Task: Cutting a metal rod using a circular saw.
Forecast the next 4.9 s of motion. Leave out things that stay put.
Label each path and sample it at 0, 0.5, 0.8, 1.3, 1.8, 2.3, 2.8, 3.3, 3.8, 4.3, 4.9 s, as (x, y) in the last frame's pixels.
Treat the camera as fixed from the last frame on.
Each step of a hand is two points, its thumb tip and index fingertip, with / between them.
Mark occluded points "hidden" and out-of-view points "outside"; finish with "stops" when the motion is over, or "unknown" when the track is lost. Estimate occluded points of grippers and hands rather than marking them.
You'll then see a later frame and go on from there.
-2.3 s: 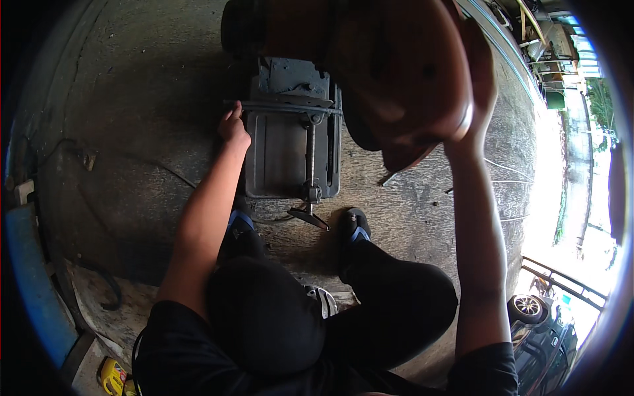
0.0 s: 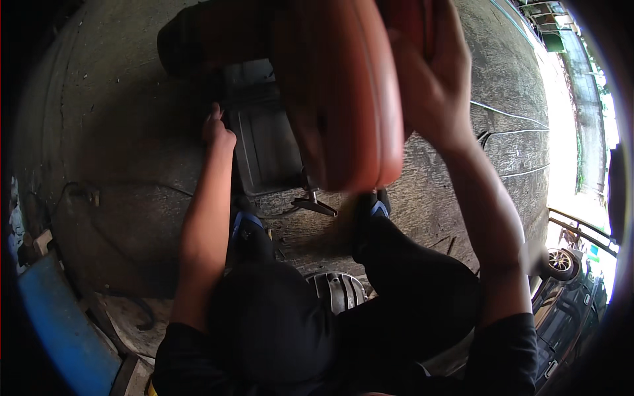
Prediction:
red chop saw: (332, 74) (345, 6) outside stops
long metal rod: (480, 105) (480, 105) (437, 91) (415, 92) (418, 93) (416, 92) (412, 91) (414, 93) (405, 92) (411, 93) (404, 92)
right hand: (396, 35)/outside outside (357, 38)/(361, 39) (355, 92)/(346, 89) (357, 92)/(349, 91) (357, 92)/(347, 88) (356, 92)/(349, 90) (353, 93)/(350, 90) stops

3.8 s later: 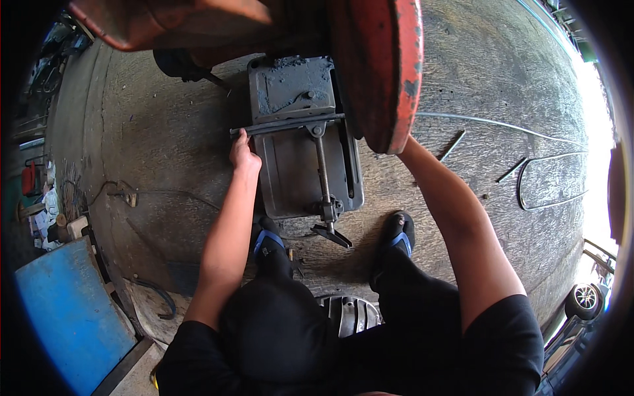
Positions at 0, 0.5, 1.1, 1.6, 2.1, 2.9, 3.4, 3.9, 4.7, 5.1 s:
red chop saw: (312, 28) (312, 28) (312, 28) (312, 28) (312, 28) (312, 28) (312, 28) (312, 28) (307, 27) (321, 112)
short metal rod: (286, 126) (294, 124) (285, 126) (289, 126) (293, 125) (293, 126) (296, 126) (294, 125) (299, 123) hidden
long metal rod: (432, 115) (440, 115) (432, 114) (449, 116) (460, 117) (477, 119) (465, 119) stops
left hand: (241, 128)/(245, 129) (243, 127)/(247, 127) (240, 128)/(245, 130) (243, 129)/(247, 131) (244, 128)/(248, 130) (246, 127)/(249, 130) (245, 128)/(249, 131) (245, 127)/(249, 129) (249, 124)/(253, 124) (252, 126)/(259, 124)

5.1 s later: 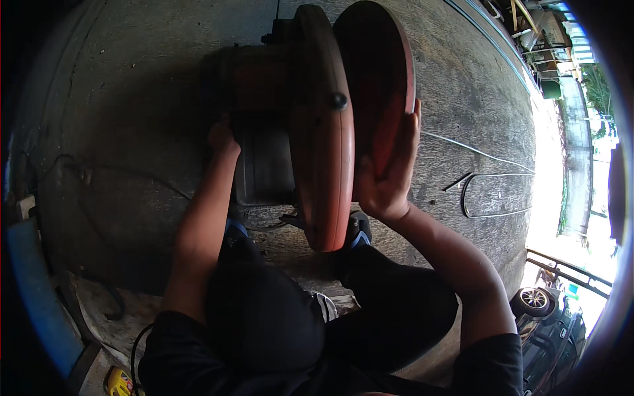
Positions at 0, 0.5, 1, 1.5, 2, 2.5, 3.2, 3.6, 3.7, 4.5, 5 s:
red chop saw: (322, 104) (314, 115) (294, 99) (311, 107) (291, 99) (309, 113) (271, 97) (295, 100) (293, 99) (306, 120) (307, 101)
short metal rod: hidden hidden hidden hidden hidden hidden hidden hidden hidden (205, 160) (210, 269)
left hand: (225, 113)/(231, 113) (228, 121)/(225, 118) (165, 217)/(169, 210) (140, 190)/(147, 186) (170, 227)/(177, 223) (212, 122)/(218, 118) (175, 217)/(181, 208) (144, 184)/(151, 176) (140, 177)/(147, 169) (153, 173)/(157, 172) (200, 176)/(195, 181)
right hand: (373, 155)/(414, 110) (362, 171)/(398, 133) (338, 189)/(367, 150) (350, 186)/(364, 157) (341, 190)/(362, 155) (353, 178)/(383, 148) (333, 210)/(339, 194) (332, 208)/(339, 200) (332, 208)/(340, 199) (354, 172)/(399, 135) (352, 163)/(392, 134)

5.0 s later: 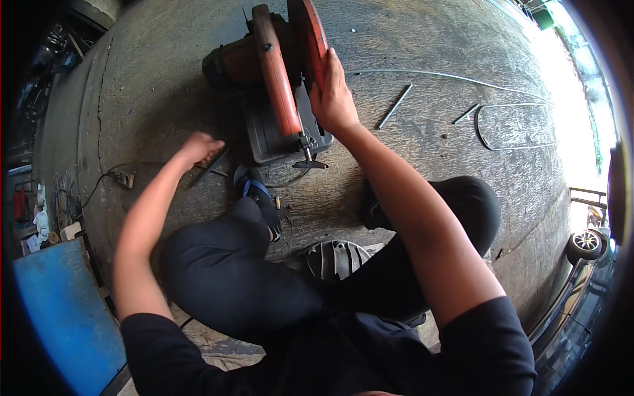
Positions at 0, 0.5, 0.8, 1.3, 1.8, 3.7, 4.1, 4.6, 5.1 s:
red chop saw: (279, 64) (270, 65) (279, 65) (279, 63) (268, 65) (258, 37) (251, 40) (261, 41) (273, 41)
metal vise screw handle: (310, 164) (304, 164) (309, 160) (312, 162) (304, 163) (302, 161) (296, 160) (303, 159) (310, 159)
left hand: (217, 149)/(214, 154) (293, 162)/(295, 165) (363, 194)/(356, 197) (300, 158)/(312, 157) (298, 168)/(305, 165) (306, 165)/(307, 162) (299, 162)/(307, 162) (292, 171)/(293, 167) (306, 167)/(304, 163)
right hand: (315, 86)/(332, 52) (307, 84)/(323, 49) (313, 83)/(331, 50) (312, 82)/(331, 49) (307, 81)/(329, 48) (292, 16)/outside (305, 14)/outside (296, 13)/outside (306, 15)/outside

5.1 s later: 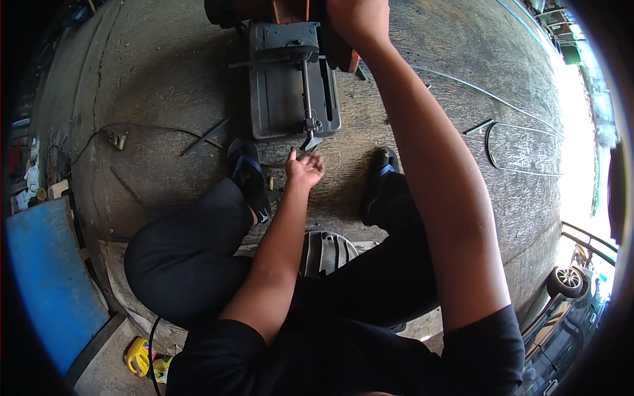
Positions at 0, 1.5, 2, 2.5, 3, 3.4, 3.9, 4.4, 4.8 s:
red chop saw: (293, 10) hidden (279, 9) (284, 9) (287, 4) (284, 6) outside outside outside
left hand: (305, 151)/(303, 145) (316, 142)/(299, 140) (298, 138)/(316, 146) (301, 138)/(313, 144) (302, 141)/(312, 144) (301, 142)/(310, 143) (261, 71)/(263, 76) outside outside

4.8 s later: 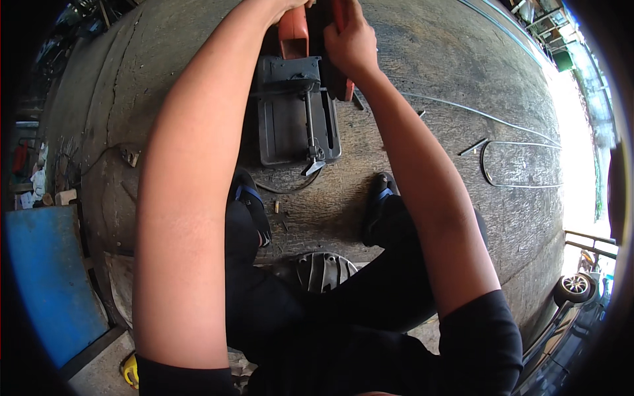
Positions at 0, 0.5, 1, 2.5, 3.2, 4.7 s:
red chop saw: (302, 32) (304, 44) (306, 50) (306, 57) stops
left hand: (309, 6)/(308, 11) (321, 15)/(300, 10) (314, 27)/(293, 22) (316, 62)/(286, 41) (315, 65)/(288, 43) (315, 69)/(291, 48)
right hand: (339, 26)/outside (338, 22)/outside (340, 37)/(353, 5) (340, 68)/(355, 36) unknown

